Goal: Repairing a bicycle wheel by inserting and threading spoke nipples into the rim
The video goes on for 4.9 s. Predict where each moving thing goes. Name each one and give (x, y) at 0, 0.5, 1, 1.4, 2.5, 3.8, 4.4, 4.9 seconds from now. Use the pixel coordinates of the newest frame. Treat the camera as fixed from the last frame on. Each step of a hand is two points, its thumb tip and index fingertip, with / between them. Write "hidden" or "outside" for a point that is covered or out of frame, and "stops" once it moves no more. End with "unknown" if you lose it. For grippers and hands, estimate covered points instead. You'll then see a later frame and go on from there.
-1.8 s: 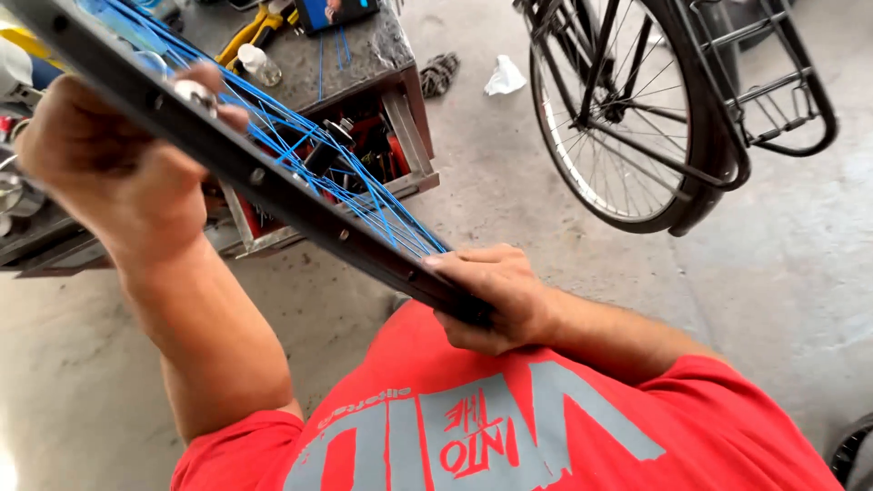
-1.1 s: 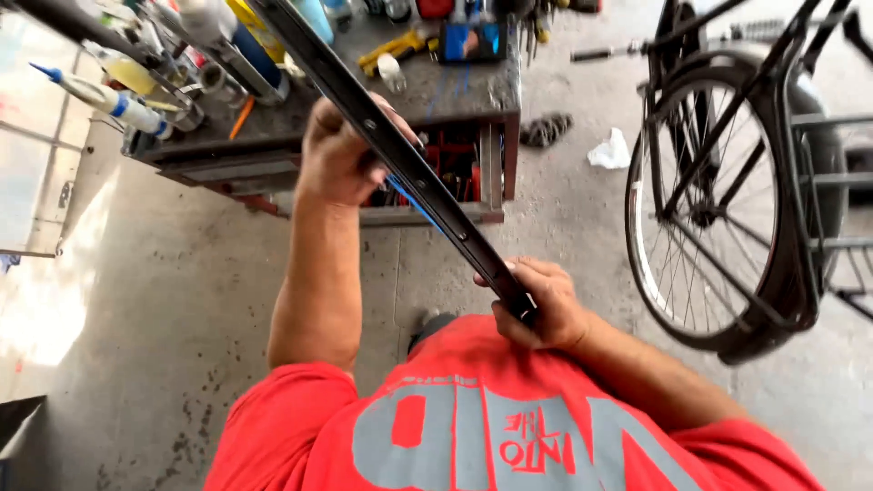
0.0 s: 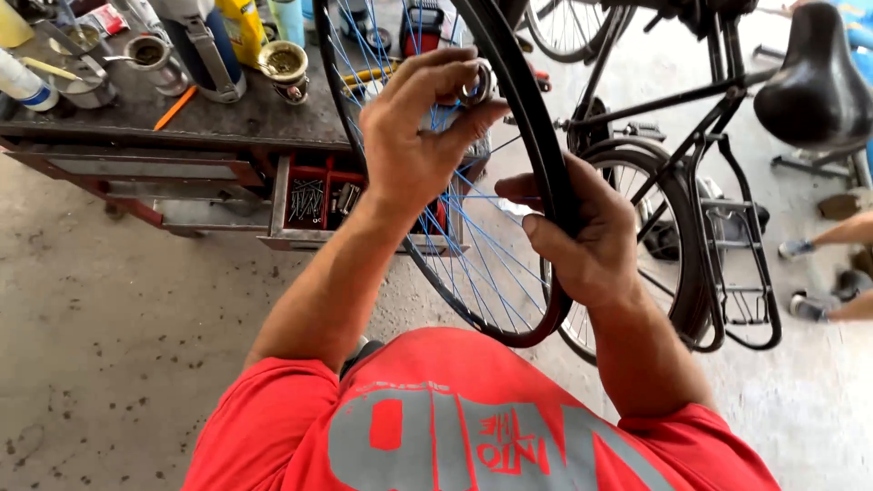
black bicycle wheel with blue spokes: (439, 150) (477, 154) (478, 137) (496, 154) (511, 133) (481, 140) (518, 141) (502, 151)
round silver spoke wrench: (476, 85) (471, 113) (475, 160) (512, 170) (471, 138) (522, 199) (552, 197) (539, 89)
left hand: (507, 108)/(479, 76) (489, 119)/(478, 92) (490, 153)/(481, 162) (517, 204)/(503, 182) (469, 155)/(463, 147) (506, 184)/(535, 182) (567, 223)/(550, 208) (571, 115)/(544, 61)
right hand: (524, 221)/(537, 154) (521, 252)/(528, 182) (535, 295)/(537, 242) (559, 259)/(579, 160) (549, 295)/(564, 228) (554, 317)/(557, 266) (573, 250)/(573, 180) (595, 257)/(600, 187)

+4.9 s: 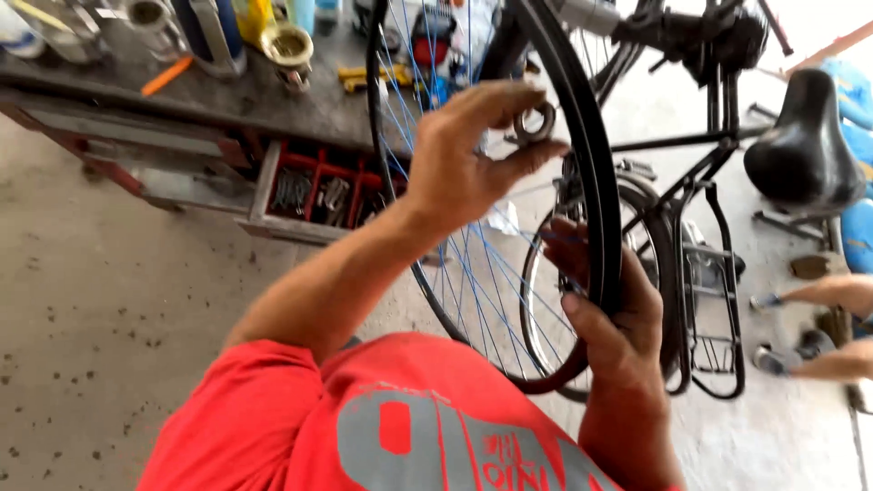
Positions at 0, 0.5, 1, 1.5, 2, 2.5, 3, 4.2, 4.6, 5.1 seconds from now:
black bicycle wheel with blue spokes: (488, 177) (496, 177) (482, 159) (515, 180) (480, 181) (483, 173) (508, 154) (511, 177) (503, 174) (516, 140)
round silver spoke wrench: (533, 121) (506, 129) (484, 176) (530, 221) (507, 120) (525, 142) (503, 158) (505, 115) (511, 128) (495, 132)
left hand: (562, 152)/(541, 94) (514, 135)/(520, 117) (495, 177)/(500, 183) (525, 246)/(529, 219) (524, 150)/(508, 103) (537, 174)/(524, 136) (487, 173)/(495, 159) (521, 144)/(496, 96) (533, 143)/(514, 107) (501, 148)/(476, 116)
right hand: (567, 299)/(581, 228) (547, 314)/(558, 249) (525, 342)/(533, 299) (553, 274)/(578, 182) (551, 276)/(577, 203) (538, 300)/(569, 239) (528, 318)/(546, 264) (573, 271)/(592, 181) (554, 289)/(578, 212) (534, 297)/(555, 224)

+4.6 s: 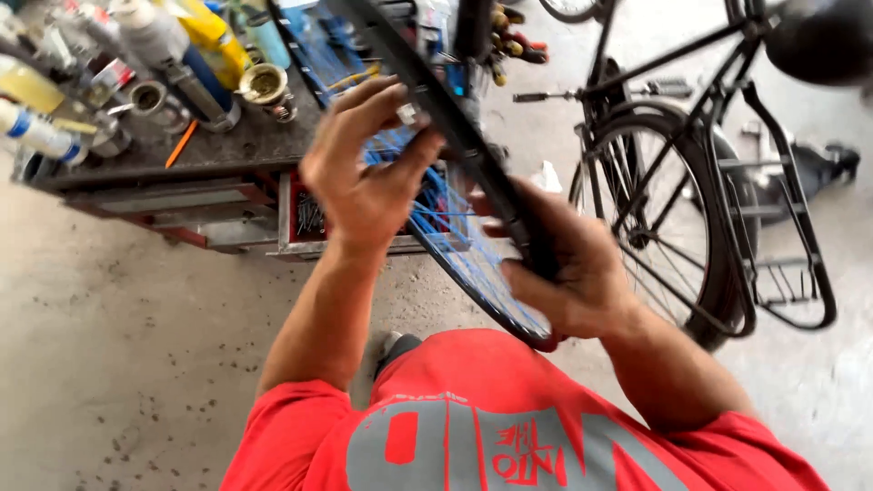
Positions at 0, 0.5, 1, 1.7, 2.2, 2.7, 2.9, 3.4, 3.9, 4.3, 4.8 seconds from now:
black bicycle wheel with blue spokes: (416, 164) (409, 128) (402, 146) (430, 174) (424, 179) (444, 174) (425, 150) (426, 156) (447, 182) (432, 176) (393, 154)
round silver spoke wrench: (408, 115) (394, 124) (380, 134) (378, 130) (378, 127) (418, 122) (423, 128) (433, 144) (438, 165) (441, 180) (433, 221)
left hand: (440, 122)/(401, 94) (419, 135)/(365, 116) (378, 177)/(367, 134) (438, 204)/(443, 185) (409, 151)/(374, 151) (450, 141)/(411, 99) (432, 153)/(389, 131) (424, 189)/(407, 146) (435, 168)/(449, 165) (442, 216)/(439, 190) (443, 230)/(409, 233)
right hand: (504, 266)/(506, 180) (487, 278)/(482, 200) (480, 300)/(473, 227) (491, 318)/(504, 232) (500, 275)/(482, 192) (513, 286)/(506, 218) (507, 307)/(491, 238) (515, 309)/(500, 251) (539, 316)/(523, 263) (554, 320)/(535, 280) (505, 309)/(509, 254)

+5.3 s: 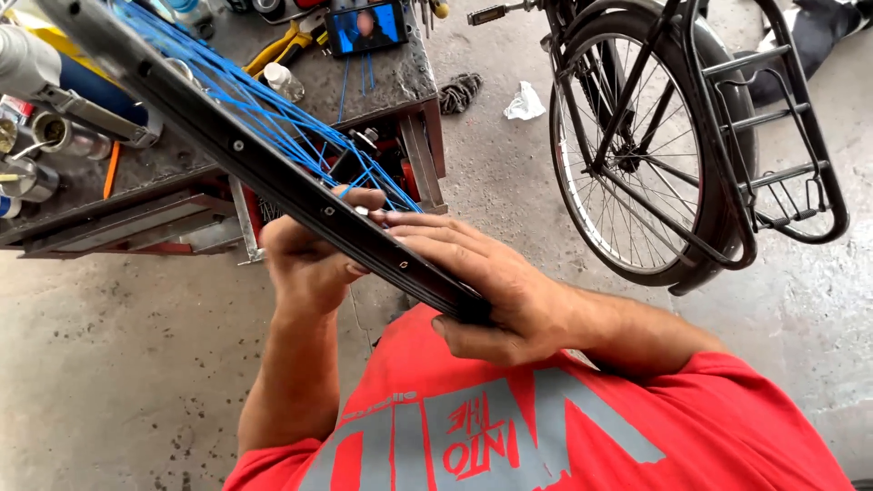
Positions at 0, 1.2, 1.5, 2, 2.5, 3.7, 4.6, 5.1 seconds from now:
black bicycle wheel with blue spokes: (280, 164) (302, 172) (299, 166) (296, 162) (301, 153) (299, 154) (305, 168) (308, 166)
round silver spoke wrench: (362, 213) (277, 134) (280, 133) (279, 120) (287, 118) (251, 104) (173, 43) (196, 11)
left hand: (362, 270)/(366, 232) (333, 144)/(259, 126) (334, 145)/(261, 129) (334, 126)/(253, 113) (331, 140)/(278, 106) (297, 110)/(257, 100) (200, 61)/(164, 28) (194, 43)/outside
right hand: (435, 322)/(393, 245) (452, 276)/(430, 204) (452, 273)/(438, 193) (458, 270)/(443, 193) (464, 265)/(450, 191) (462, 277)/(451, 203) (463, 291)/(450, 229) (461, 284)/(450, 219)

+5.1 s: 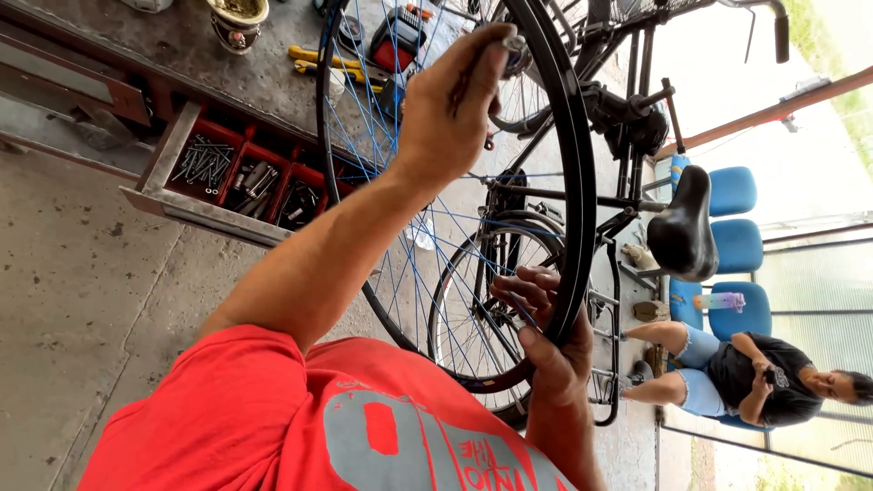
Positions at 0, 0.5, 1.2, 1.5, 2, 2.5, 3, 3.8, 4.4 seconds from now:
black bicycle wheel with blue spokes: (453, 177) (461, 171) (475, 178) (457, 171) (443, 141) (426, 144) (443, 165) (452, 179) (438, 173)
round silver spoke wrench: (513, 52) (526, 80) (516, 112) (515, 114) (534, 138) (530, 169) (518, 112) (546, 138) (528, 154)
left hand: (498, 62)/(509, 35) (538, 56)/(530, 101) (524, 90)/(528, 95) (520, 104)/(527, 102) (528, 144)/(530, 133) (536, 184)/(529, 168) (521, 130)/(515, 115) (548, 164)/(557, 128) (513, 170)/(544, 143)
right hand: (526, 332)/(540, 282) (531, 332)/(545, 285) (551, 127)/(573, 78) (527, 144)/(555, 70) (543, 169)/(576, 106) (545, 225)/(582, 166) (549, 279)/(595, 216) (548, 311)/(601, 254) (532, 331)/(581, 274)

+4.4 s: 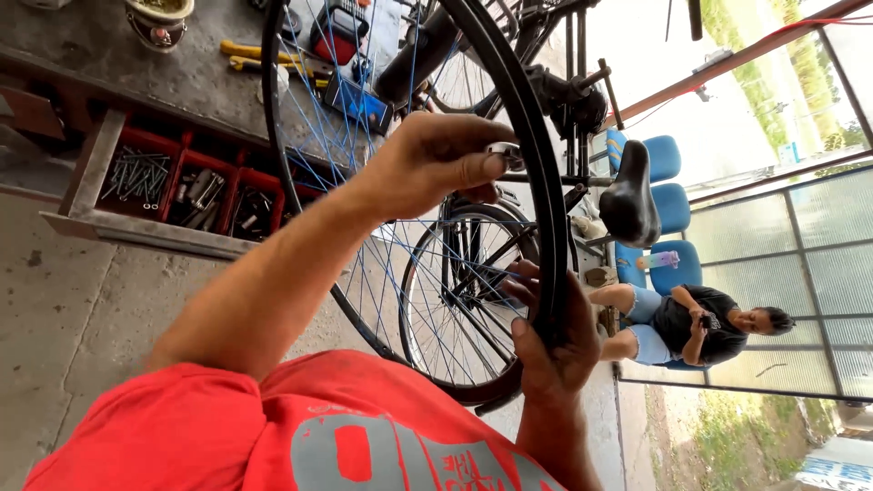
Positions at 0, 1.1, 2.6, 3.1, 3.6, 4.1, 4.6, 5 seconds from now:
black bicycle wheel with blue spokes: (413, 177) (411, 183) (409, 162) (415, 164) (407, 162) (409, 153) (430, 164) (430, 164)
round silver spoke wrench: (505, 155) (468, 119) (506, 110) (527, 151) (526, 153) (524, 155) (515, 136) (532, 144)
left hand: (494, 173)/(518, 142) (483, 144)/(471, 120) (515, 92)/(514, 118) (526, 141)/(532, 143) (556, 181)/(548, 165) (522, 170)/(525, 141) (527, 158)/(521, 124) (537, 163)/(541, 134)
right hand: (522, 324)/(561, 264) (532, 232)/(553, 156) (523, 259)/(561, 195) (508, 190)/(548, 111) (524, 170)/(540, 92) (527, 185)/(543, 122) (530, 283)/(567, 226) (532, 294)/(569, 238)

